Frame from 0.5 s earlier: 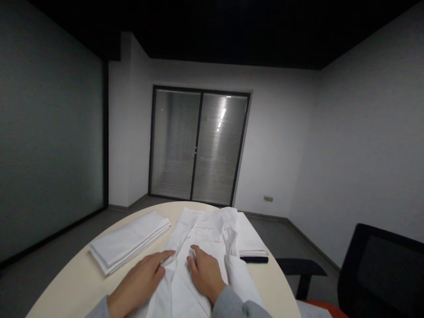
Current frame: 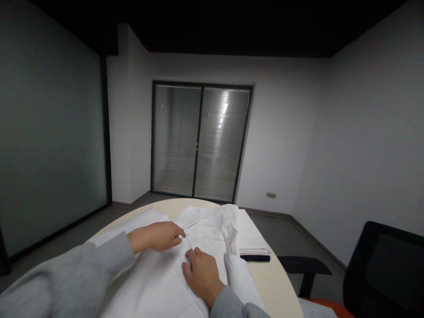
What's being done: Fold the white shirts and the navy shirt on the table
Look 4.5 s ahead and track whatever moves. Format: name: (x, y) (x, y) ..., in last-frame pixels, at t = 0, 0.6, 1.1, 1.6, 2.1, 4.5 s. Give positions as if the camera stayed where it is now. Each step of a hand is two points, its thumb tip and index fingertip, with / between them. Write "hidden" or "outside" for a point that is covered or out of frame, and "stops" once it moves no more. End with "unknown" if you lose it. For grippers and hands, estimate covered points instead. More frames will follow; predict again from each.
white long-sleeved shirt: (180, 265) (184, 260) (173, 271) (169, 272) (170, 273) hidden
left hand: (183, 239)/(186, 233) (181, 204)/(178, 202) outside (160, 317)/outside outside (190, 296)/(193, 271)

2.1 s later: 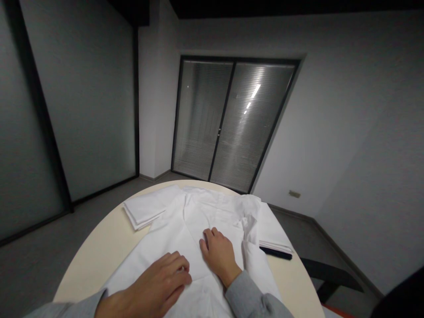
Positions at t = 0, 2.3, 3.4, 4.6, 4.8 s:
white long-sleeved shirt: (191, 246) hidden (194, 272) (214, 288) (216, 284)
left hand: (179, 286)/(188, 291) (210, 271)/(213, 250) (198, 227)/(203, 205) (220, 228)/(225, 227) (226, 216)/(227, 213)

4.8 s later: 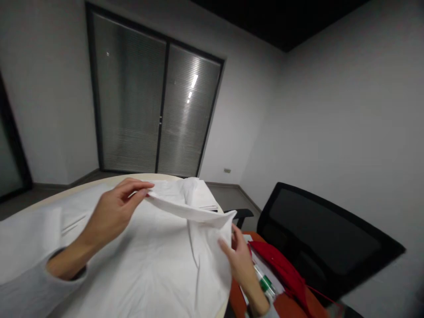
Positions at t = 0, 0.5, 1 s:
white long-sleeved shirt: (151, 247) (146, 245) (134, 254)
left hand: (152, 189)/(157, 188) (106, 169)/(104, 165) (125, 166)/(120, 163)
right hand: (227, 241)/(228, 226) (236, 254)/(236, 241) (239, 269)/(242, 269)

